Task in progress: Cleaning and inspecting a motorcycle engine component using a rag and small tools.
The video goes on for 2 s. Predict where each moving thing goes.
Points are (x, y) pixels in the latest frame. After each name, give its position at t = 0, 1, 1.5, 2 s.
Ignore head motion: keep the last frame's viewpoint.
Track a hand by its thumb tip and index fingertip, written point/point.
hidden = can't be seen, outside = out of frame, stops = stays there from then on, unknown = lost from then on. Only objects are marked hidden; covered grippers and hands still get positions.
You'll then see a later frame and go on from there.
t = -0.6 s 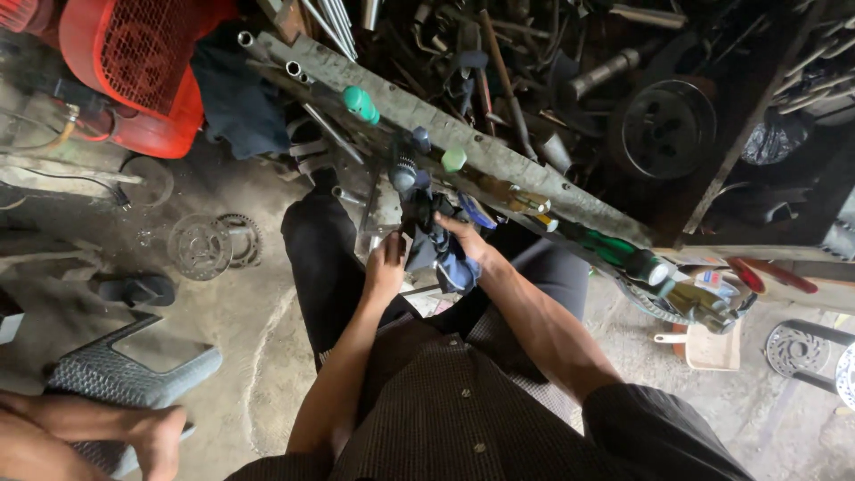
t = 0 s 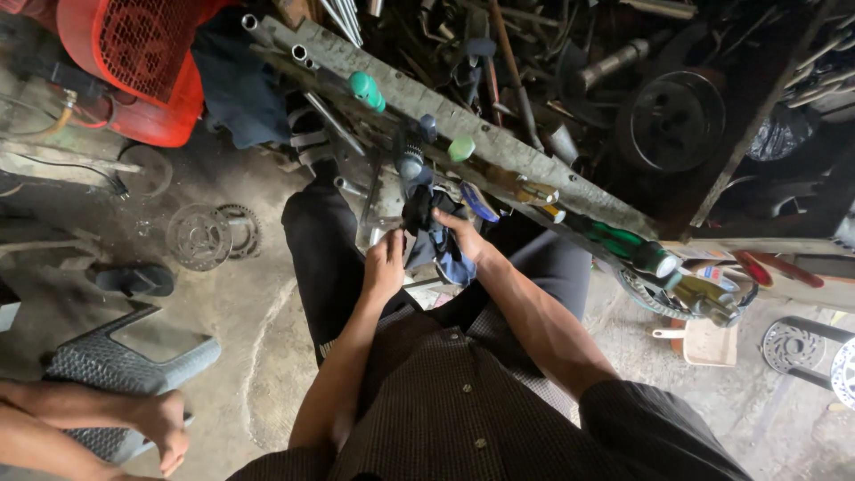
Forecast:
dark blue rag: (436, 238) (426, 230) (399, 223) (426, 245)
metal engine part: (385, 207) (377, 211) (376, 237) (325, 195)
left hand: (398, 233)/(403, 243) (385, 232)/(391, 245) (381, 238)/(390, 257) (302, 216)/(322, 240)
right hand: (436, 212)/(419, 218) (407, 237)/(411, 213) (395, 249)/(404, 213) (420, 232)/(417, 214)

